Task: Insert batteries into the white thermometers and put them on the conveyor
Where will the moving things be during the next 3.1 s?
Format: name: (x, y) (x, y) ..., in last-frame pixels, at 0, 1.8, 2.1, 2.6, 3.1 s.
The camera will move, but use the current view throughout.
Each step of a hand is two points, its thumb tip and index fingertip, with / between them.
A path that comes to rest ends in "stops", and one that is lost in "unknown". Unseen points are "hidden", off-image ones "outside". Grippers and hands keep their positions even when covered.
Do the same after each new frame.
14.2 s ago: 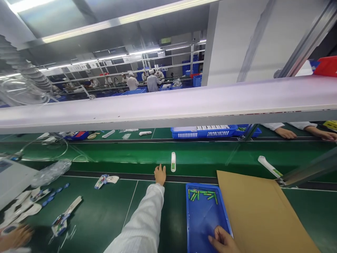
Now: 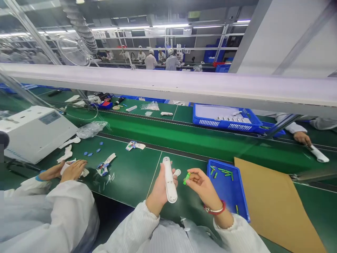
white thermometer: (170, 180) (159, 167) (162, 164) (166, 168) (163, 169)
green battery: (186, 179) (159, 180) (163, 177) (168, 180) (167, 183)
green battery: hidden hidden (201, 170) (172, 180) (171, 183)
left hand: (164, 163)/(172, 163) (155, 151)/(166, 156) (159, 149)/(167, 154) (160, 152)/(170, 161) (156, 154)/(167, 163)

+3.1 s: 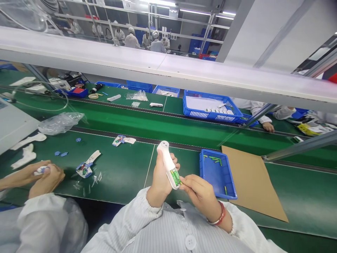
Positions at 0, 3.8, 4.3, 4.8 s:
white thermometer: (169, 164) (222, 127) stops
white thermometer: hidden (167, 165) (183, 152) (181, 152)
left hand: (158, 149)/(171, 157) (171, 162)/(164, 156) (181, 145)/(182, 141) (179, 147)/(179, 142)
right hand: (182, 186)/(178, 181) (210, 164)/(207, 160) (187, 164)/(184, 160) (183, 163)/(181, 161)

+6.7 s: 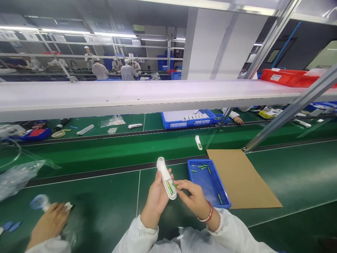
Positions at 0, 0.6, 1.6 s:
green battery: (170, 187) (169, 191) (173, 193)
green battery: (175, 185) (171, 190) (176, 192)
right hand: (180, 191)/(177, 190) (175, 199)/(170, 198) (175, 190)/(176, 186)

